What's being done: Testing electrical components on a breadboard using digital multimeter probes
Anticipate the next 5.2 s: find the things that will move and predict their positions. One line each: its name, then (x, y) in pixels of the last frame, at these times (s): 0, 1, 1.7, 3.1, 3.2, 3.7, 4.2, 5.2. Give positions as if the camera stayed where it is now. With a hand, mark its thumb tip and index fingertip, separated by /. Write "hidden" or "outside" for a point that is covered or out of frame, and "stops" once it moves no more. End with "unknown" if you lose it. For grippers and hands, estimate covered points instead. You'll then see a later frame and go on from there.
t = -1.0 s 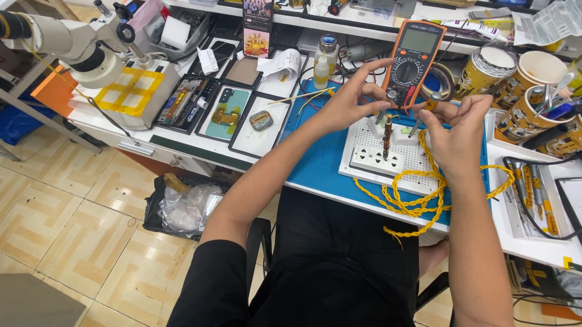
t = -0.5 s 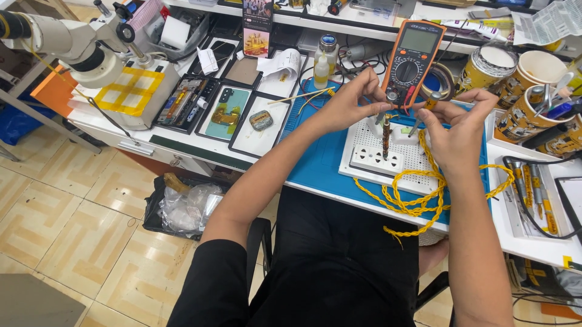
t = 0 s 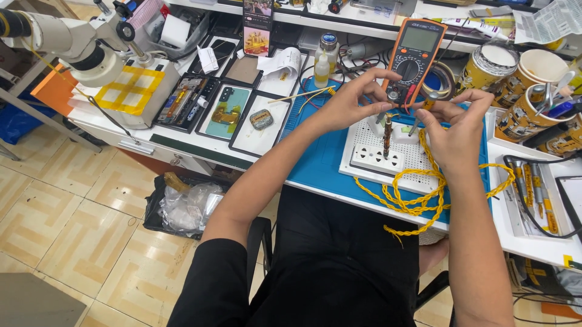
silver screwdriver with yellow tape: (425, 111) (421, 115) (419, 117) (421, 116) (425, 114) (427, 113) (434, 116) (420, 124)
silver screwdriver with amber band: (386, 108) (386, 107) (384, 104) (387, 104) (384, 105) (386, 105) (387, 90) (387, 109)
left hand: (391, 107)/(399, 79) (391, 105)/(398, 73) (388, 101)/(395, 70) (389, 112)/(397, 82) (388, 111)/(395, 83) (390, 113)/(390, 103) (386, 98)/(386, 90) (384, 121)/(376, 112)
right hand: (420, 111)/(455, 102) (415, 114)/(448, 87) (413, 116)/(441, 88) (415, 115)/(443, 85) (421, 110)/(454, 79) (423, 109)/(456, 80) (428, 109)/(457, 86) (408, 129)/(418, 106)

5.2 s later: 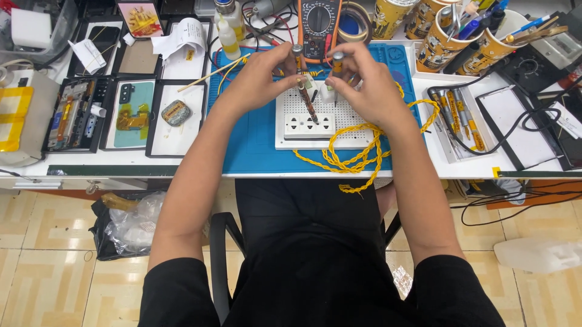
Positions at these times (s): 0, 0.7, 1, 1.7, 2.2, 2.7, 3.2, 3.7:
yellow twisted wire: (362, 150) (362, 150) (362, 150) (362, 150) (362, 150) (362, 150) (369, 139) (378, 135)
silver screwdriver with yellow tape: (337, 74) (339, 82) (345, 79) (346, 74) (352, 80) stops
silver screwdriver with amber band: (300, 65) (312, 85) (294, 69) (303, 74) (309, 78) stops
left hand: (304, 79)/(293, 71) (313, 96)/(307, 86) (300, 85)/(299, 81) (303, 95)/(300, 84) (343, 270)/(369, 257) outside (315, 120)/(310, 101) (321, 119)/(323, 107)
right hand: (328, 82)/(331, 54) (330, 93)/(332, 83) (337, 77)/(339, 59) (335, 75)/(338, 57) (464, 35)/(457, 29) (404, 148)/(407, 137) (381, 126)/(387, 127) (420, 129)/(425, 129)

